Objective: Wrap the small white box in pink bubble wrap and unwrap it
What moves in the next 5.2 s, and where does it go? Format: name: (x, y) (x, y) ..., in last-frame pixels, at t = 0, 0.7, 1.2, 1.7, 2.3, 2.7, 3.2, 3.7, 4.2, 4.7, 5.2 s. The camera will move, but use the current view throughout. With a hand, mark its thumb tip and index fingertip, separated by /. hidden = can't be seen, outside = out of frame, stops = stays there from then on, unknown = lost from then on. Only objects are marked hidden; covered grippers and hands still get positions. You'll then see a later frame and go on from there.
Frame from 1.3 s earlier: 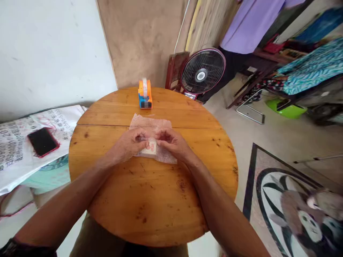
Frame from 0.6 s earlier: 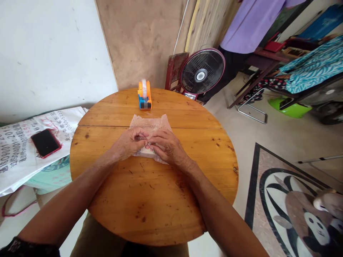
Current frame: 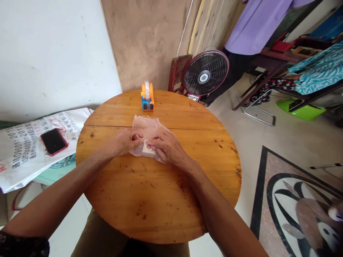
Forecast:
pink bubble wrap sheet: (151, 137) (148, 137) (146, 137) (150, 137) (150, 135) (152, 135) (154, 135) (156, 137) (157, 138) (161, 140) (161, 141)
left hand: (141, 142)/(142, 140) (132, 145)/(130, 137) (130, 143)/(125, 141) (142, 144)/(135, 146) (143, 142)/(142, 142) (145, 142)/(142, 142) (147, 144)/(148, 147) (146, 148)/(151, 150) (147, 148)/(153, 148) stops
right hand: (153, 146)/(147, 146) (153, 146)/(144, 144) (153, 147)/(143, 145) (152, 147)/(143, 144) (153, 147)/(143, 145) (150, 145)/(147, 139) (150, 146)/(147, 142) (153, 146)/(150, 142) (163, 142)/(155, 134) (160, 129)/(155, 133) (160, 123)/(156, 117)

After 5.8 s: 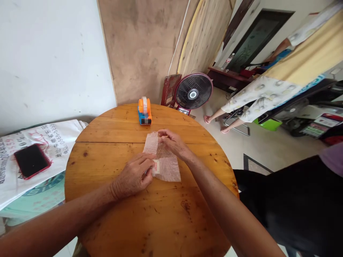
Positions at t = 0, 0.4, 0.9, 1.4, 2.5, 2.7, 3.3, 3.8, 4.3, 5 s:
small white box: (155, 167) (156, 167) (155, 166) (155, 166) (149, 164) (151, 166) (153, 165) stops
pink bubble wrap sheet: (162, 157) (160, 158) (160, 157) (159, 157) (152, 151) (151, 151) (153, 153) stops
left hand: (150, 169)/(155, 169) (149, 169)/(155, 169) (149, 169)/(154, 169) (149, 168)/(154, 167) (144, 163)/(147, 157) (156, 162)/(147, 167) (151, 166)/(148, 165) stops
right hand: (163, 138)/(156, 133) (168, 144)/(162, 140) (171, 167)/(178, 151) (167, 166)/(167, 153) (153, 172)/(151, 154) (155, 172)/(154, 150) (166, 142)/(162, 132) (162, 135)/(160, 132) (159, 138)/(154, 140) (158, 137)/(155, 139)

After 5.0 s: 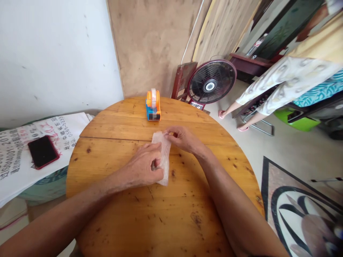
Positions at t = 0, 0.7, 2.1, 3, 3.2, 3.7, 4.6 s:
left hand: (157, 169)/(155, 167) (157, 169)/(155, 167) (159, 169)/(164, 164) (160, 170)/(162, 170) (159, 170)/(162, 170) (159, 169)/(161, 168) (156, 168)/(150, 165)
right hand: (167, 136)/(163, 137) (162, 137)/(160, 139) (163, 138)/(164, 140) (164, 134)/(163, 135) (162, 132)/(165, 133) (160, 128)/(165, 133) (164, 147)/(167, 154)

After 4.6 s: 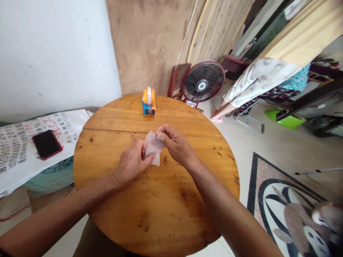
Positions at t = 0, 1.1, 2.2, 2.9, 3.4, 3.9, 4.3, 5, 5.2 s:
small white box: (153, 155) (151, 158) (151, 161) (151, 158) (155, 161) (156, 163) (155, 163) (153, 157) (153, 158)
pink bubble wrap sheet: (153, 148) (151, 157) (151, 159) (151, 156) (157, 157) (157, 160) (156, 159) (154, 154) (154, 155)
left hand: (151, 154)/(146, 151) (149, 154)/(154, 148) (148, 164)/(156, 151) (151, 151)/(151, 150) (156, 164)/(162, 150) (155, 167)/(161, 152) (157, 161)/(160, 151) (154, 155)/(155, 147) (155, 159)/(157, 149)
right hand: (157, 133)/(160, 139) (157, 151)/(158, 157) (157, 153)/(155, 156) (150, 168)/(152, 140) (159, 156)/(160, 134) (166, 152)/(161, 143) (168, 145)/(165, 138) unknown

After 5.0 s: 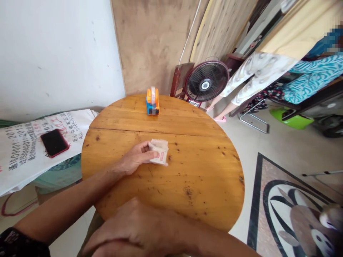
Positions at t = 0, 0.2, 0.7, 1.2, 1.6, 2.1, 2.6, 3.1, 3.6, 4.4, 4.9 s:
small white box: (158, 155) (158, 156) (159, 158) (159, 161) (159, 163) (160, 160) (160, 156) (160, 155) (160, 155) (160, 154) (161, 148)
pink bubble wrap sheet: (159, 152) (159, 154) (160, 155) (160, 158) (160, 160) (160, 157) (160, 154) (160, 154) (160, 155) (159, 155) (160, 149)
left hand: (160, 153)/(160, 146) (161, 157)/(162, 148) (161, 157)/(163, 147) (160, 162)/(163, 150) (160, 165)/(165, 154) (162, 163)/(163, 151) (158, 156)/(157, 145) (159, 154)/(160, 147) (158, 153)/(158, 143) (151, 153)/(152, 140) (154, 155)/(154, 133)

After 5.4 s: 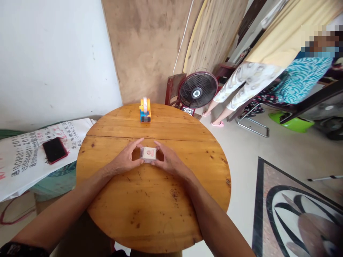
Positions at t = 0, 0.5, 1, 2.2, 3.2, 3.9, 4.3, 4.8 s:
small white box: (149, 153) (149, 154) (149, 154) (148, 155) (149, 158) (142, 172) stops
pink bubble wrap sheet: (148, 155) (148, 156) (148, 156) (147, 156) (148, 155) (148, 163) (149, 160) (147, 159)
strip of clear tape: hidden hidden hidden hidden (150, 139) (155, 134) (157, 132) hidden
left hand: (143, 160)/(143, 138) (135, 153)/(139, 136) (137, 153)/(141, 144) (144, 165)/(147, 142) (147, 162)/(146, 139) (145, 156)/(148, 140) (143, 154)/(147, 149) (147, 157)/(151, 143)
right hand: (152, 164)/(152, 141) (158, 165)/(156, 140) (159, 156)/(157, 142) (151, 158)/(150, 150) (153, 138)/(152, 140) (158, 128)/(159, 131) (159, 126)/(158, 129) (147, 141)/(152, 144)

